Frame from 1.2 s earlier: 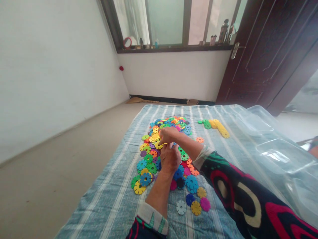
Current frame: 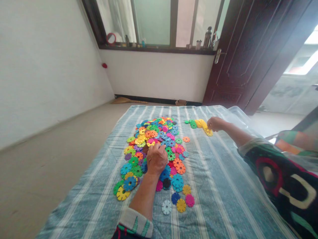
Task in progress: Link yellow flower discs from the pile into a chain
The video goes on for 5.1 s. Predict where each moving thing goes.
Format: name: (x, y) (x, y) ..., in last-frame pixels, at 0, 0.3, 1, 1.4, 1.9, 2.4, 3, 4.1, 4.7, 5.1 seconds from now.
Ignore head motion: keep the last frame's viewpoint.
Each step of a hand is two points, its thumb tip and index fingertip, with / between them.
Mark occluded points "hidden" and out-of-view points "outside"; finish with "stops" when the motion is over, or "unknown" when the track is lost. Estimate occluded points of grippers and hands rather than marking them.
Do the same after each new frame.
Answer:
yellow flower disc: hidden hidden hidden hidden hidden (143, 144) (195, 127) (211, 133) hidden hidden
left hand: (164, 149)/(166, 147) (163, 149)/(166, 146) (163, 149)/(165, 146) (164, 150)/(166, 149) (163, 153)/(164, 153) (164, 152)/(165, 151) (165, 150)/(167, 147) (164, 150)/(167, 148) (166, 153)/(168, 150) (166, 154)/(167, 154)
right hand: (210, 129)/(209, 130) (211, 132)/(210, 133) (207, 136)/(211, 131) (199, 135)/(202, 132) (145, 143)/(137, 142) (149, 145)/(142, 145) (197, 128)/(197, 130) (211, 135)/(212, 132) (153, 143)/(150, 143) (155, 148)/(150, 147)

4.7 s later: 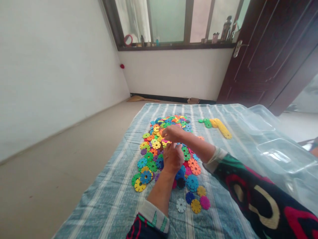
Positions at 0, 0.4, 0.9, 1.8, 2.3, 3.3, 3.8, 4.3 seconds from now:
yellow flower disc: hidden hidden (162, 139) (203, 124) (228, 133) (225, 132) hidden hidden
right hand: (167, 139)/(163, 139) (168, 145)/(164, 142) (172, 145)/(169, 143) (205, 124)/(204, 124) (231, 132)/(227, 133) (223, 134)/(223, 127) (159, 148)/(157, 145) unknown

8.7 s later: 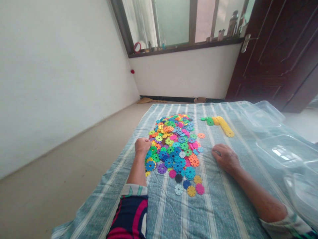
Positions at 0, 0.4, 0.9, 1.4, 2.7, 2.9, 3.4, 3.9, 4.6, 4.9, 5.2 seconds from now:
yellow flower disc: (153, 143) (153, 144) (151, 140) (196, 143) (230, 130) (232, 132) (230, 133) stops
left hand: (150, 145)/(151, 144) (152, 145)/(151, 145) (150, 141)/(148, 142) (191, 143)/(189, 144) (176, 135)/(176, 138) (172, 134)/(171, 137) (159, 142)/(158, 144) (172, 144)/(168, 147) (174, 148)/(172, 148) (174, 150)/(173, 148) (170, 149)/(171, 146)
right hand: (214, 151)/(212, 153) (214, 151)/(212, 153) (213, 151)/(212, 153) (207, 147)/(205, 145) (232, 130)/(229, 129) (231, 132)/(230, 128) (228, 137)/(227, 133) (198, 150)/(198, 154) stops

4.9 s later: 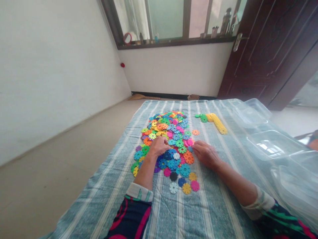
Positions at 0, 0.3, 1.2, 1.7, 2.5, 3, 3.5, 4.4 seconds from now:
yellow flower disc: hidden hidden hidden hidden (166, 145) (165, 145) (185, 146) (193, 142)
brown flower disc: hidden hidden (167, 142) (164, 141) hidden hidden (157, 141) (157, 141)
left hand: (168, 148)/(167, 146) (164, 147)/(165, 144) (170, 149)/(170, 145) (165, 147)/(168, 145) (162, 151)/(163, 150) (164, 149)/(162, 149) (185, 146)/(182, 149) (169, 138)/(167, 142)
right hand: (193, 148)/(192, 152) (194, 148)/(193, 153) (193, 148)/(194, 153) (193, 149)/(193, 153) (194, 149)/(194, 153) (193, 149)/(194, 153) (192, 147)/(189, 147) (198, 143)/(196, 145)

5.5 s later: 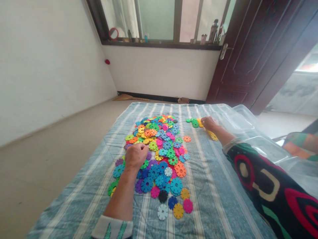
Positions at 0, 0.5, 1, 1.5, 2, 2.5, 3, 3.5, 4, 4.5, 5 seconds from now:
yellow flower disc: hidden hidden hidden (131, 183) (172, 167) (180, 157) (202, 123) stops
left hand: (147, 146)/(146, 152) (134, 154)/(132, 158) (129, 181)/(125, 183) (127, 178)/(131, 174) (166, 162)/(168, 164) (168, 161)/(169, 164) (144, 156)/(146, 159) (140, 157)/(142, 160) (146, 161)/(147, 162) (149, 162)/(149, 164) (146, 161)/(145, 164)
right hand: (204, 124)/(202, 123) (190, 139)/(189, 140) (189, 153)/(186, 154) (189, 154)/(186, 153) (177, 162)/(174, 160) (183, 151)/(182, 155) (204, 123)/(202, 124) (203, 124)/(201, 123) (167, 154)/(166, 153) (157, 160)/(161, 155) (156, 156)/(162, 154)

